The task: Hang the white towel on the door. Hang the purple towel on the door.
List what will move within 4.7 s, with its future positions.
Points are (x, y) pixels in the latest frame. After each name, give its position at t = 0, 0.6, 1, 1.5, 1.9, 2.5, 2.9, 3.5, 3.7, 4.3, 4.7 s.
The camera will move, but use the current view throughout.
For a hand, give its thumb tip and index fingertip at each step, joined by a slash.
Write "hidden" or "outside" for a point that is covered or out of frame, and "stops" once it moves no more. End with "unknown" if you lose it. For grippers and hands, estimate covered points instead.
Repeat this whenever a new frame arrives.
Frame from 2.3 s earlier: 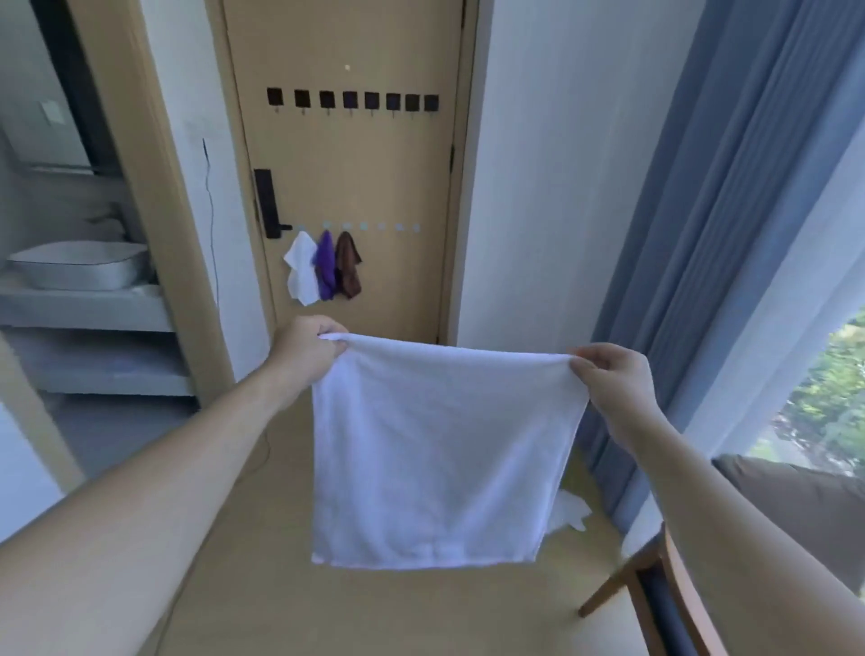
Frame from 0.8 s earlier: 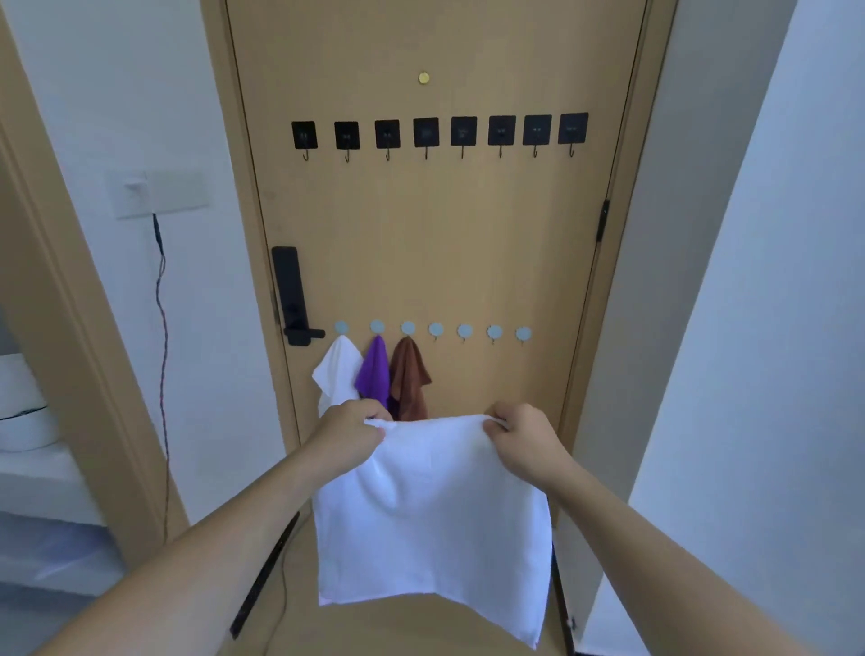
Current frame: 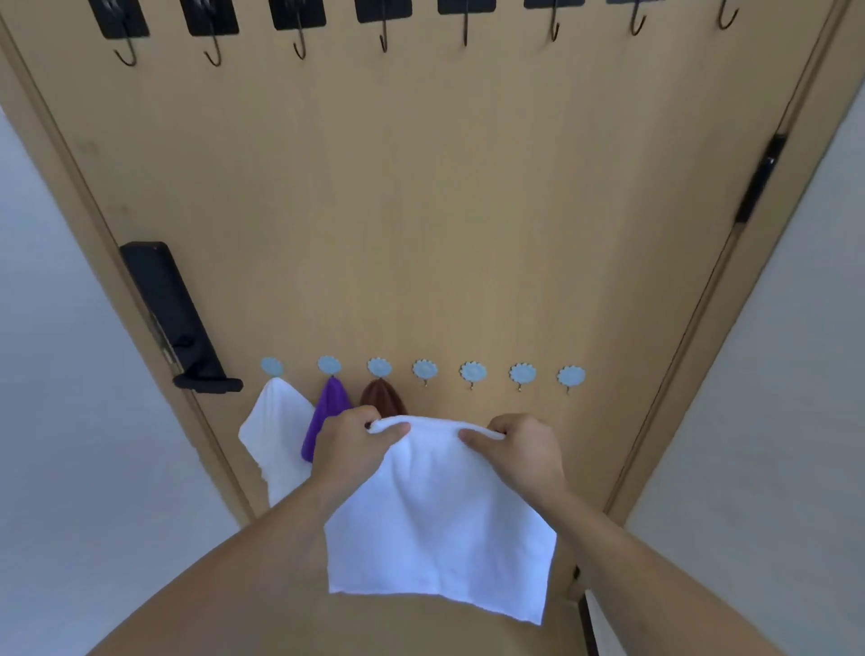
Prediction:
white towel: (441, 514) (424, 410) (426, 425) (429, 430) (438, 453) hidden hidden hidden hidden hidden hidden
left hand: (405, 424)/(368, 443) (409, 396)/(411, 404) (407, 418)/(407, 419) (431, 461)/(416, 456) (503, 580)/(481, 574) outside outside outside outside unknown
right hand: (466, 430)/(514, 447) (443, 395)/(450, 406) (444, 422)/(453, 423) (448, 460)/(439, 465) (549, 600)/(558, 593) outside outside outside outside unknown

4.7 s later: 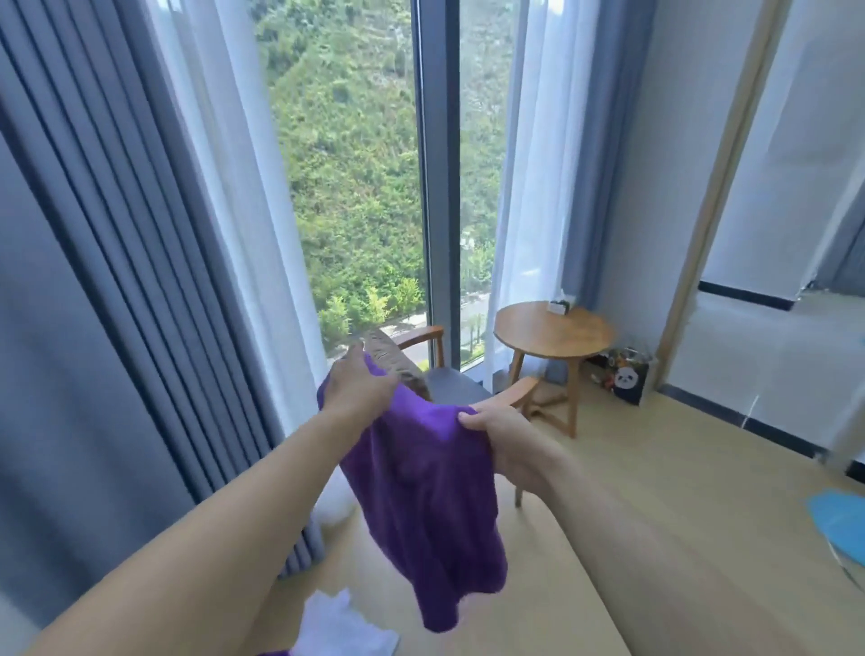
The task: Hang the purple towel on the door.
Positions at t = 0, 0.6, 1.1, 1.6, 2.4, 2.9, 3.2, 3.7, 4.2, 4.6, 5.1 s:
purple towel: (426, 487) (623, 445) (610, 353) (659, 317) (624, 246) (552, 218) (553, 201) (594, 234) (613, 280) (590, 294) (562, 317)
left hand: (393, 370)/(376, 355) (595, 338)/(599, 338) (622, 319)/(622, 316) (669, 269)/(671, 264) (592, 199)/(591, 204) (515, 180)/(512, 180) (516, 161)/(513, 161) (576, 237)/(579, 233) (597, 283)/(599, 282) (562, 289)/(564, 288) (534, 315)/(526, 319)
right hand: (458, 421)/(450, 425) (648, 412)/(647, 403) (634, 316)/(637, 311) (665, 260)/(672, 259) (650, 229)/(656, 230) (571, 182)/(575, 179) (569, 168)/(571, 166) (608, 234)/(607, 231) (627, 270)/(626, 269) (595, 278)/(594, 278) (569, 299)/(569, 300)

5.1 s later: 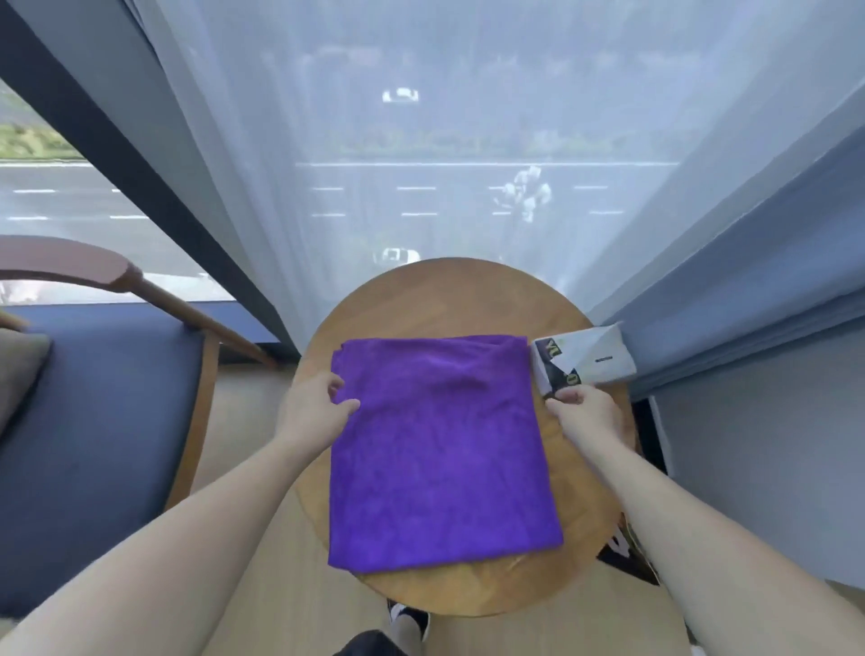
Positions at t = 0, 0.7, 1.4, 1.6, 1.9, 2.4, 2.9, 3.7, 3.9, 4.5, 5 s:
purple towel: (439, 453) (447, 485) outside hidden hidden hidden hidden hidden hidden hidden hidden
left hand: (356, 399)/(341, 386) (343, 592)/(342, 601) unknown
right hand: (549, 400)/(552, 397) (558, 551)/(564, 558) outside unknown

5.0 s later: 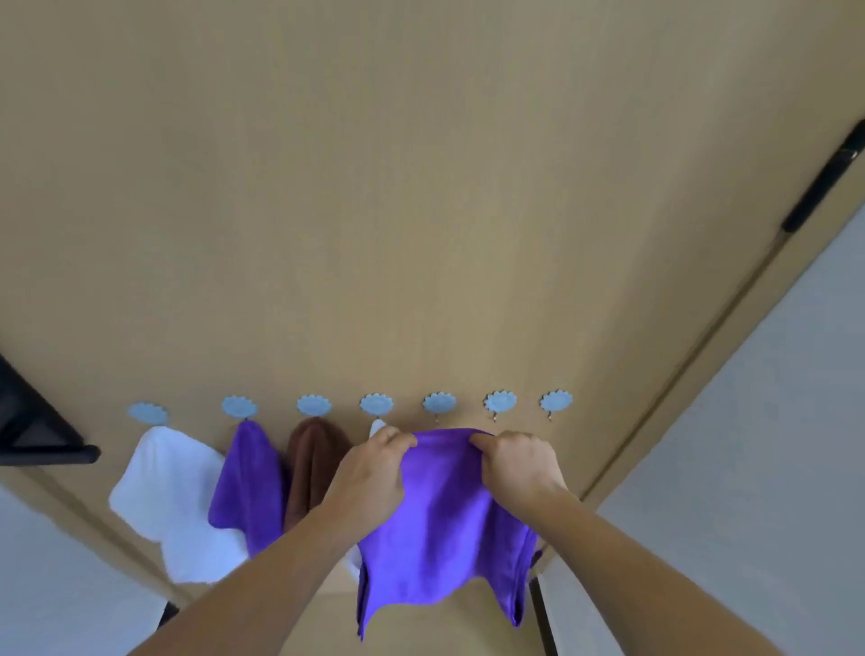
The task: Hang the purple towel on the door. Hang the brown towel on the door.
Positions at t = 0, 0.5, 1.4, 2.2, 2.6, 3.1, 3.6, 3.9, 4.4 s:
purple towel: (443, 517) (429, 471) (440, 483) (577, 646) hidden hidden hidden hidden hidden
left hand: (383, 469)/(412, 443) (418, 480)/(430, 453) (427, 533)/(421, 542) outside outside outside outside outside outside
right hand: (492, 451)/(474, 439) (457, 446)/(442, 439) (460, 537)/(466, 521) outside outside outside outside outside outside

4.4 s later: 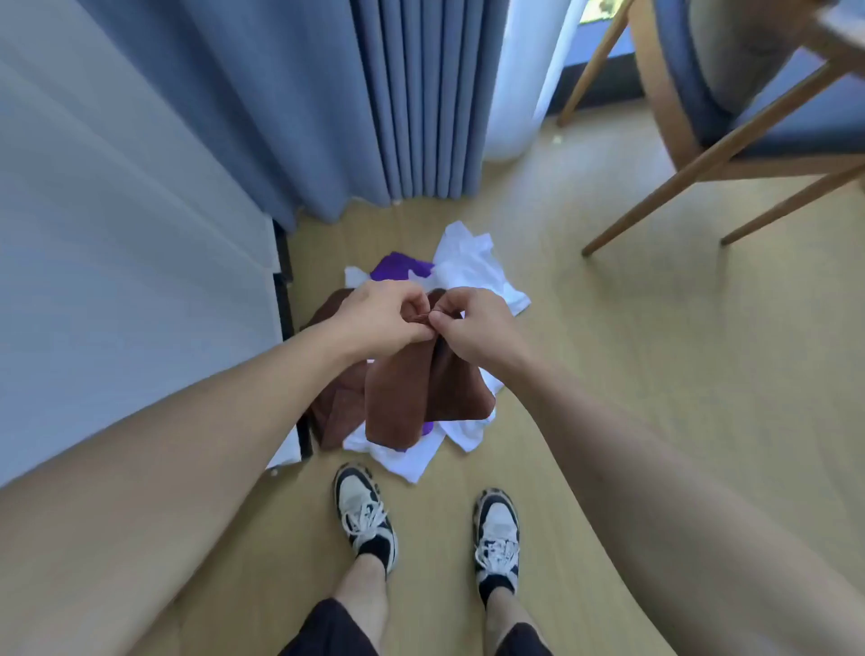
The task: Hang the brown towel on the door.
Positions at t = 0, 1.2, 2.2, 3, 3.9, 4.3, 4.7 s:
brown towel: (422, 379) hidden hidden outside outside outside outside

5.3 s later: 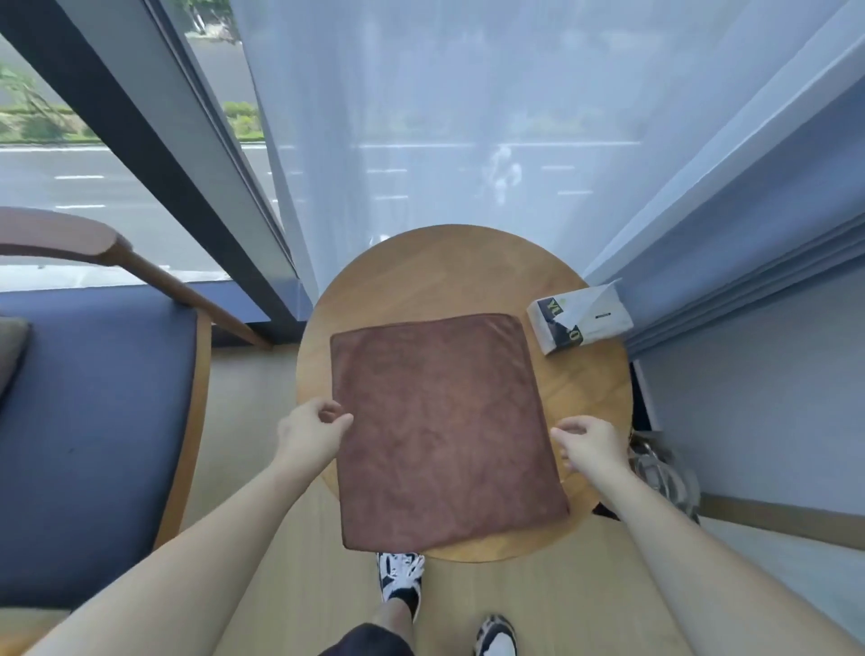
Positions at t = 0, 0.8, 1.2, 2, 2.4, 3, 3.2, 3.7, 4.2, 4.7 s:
brown towel: (443, 430) (440, 435) (461, 476) (467, 643) outside hidden hidden hidden hidden hidden
left hand: (348, 412)/(342, 411) (350, 547)/(348, 558) (382, 606)/(379, 615) outside unknown
right hand: (552, 427)/(554, 426) (549, 508)/(555, 513) (549, 527)/(559, 526) outside outside unknown

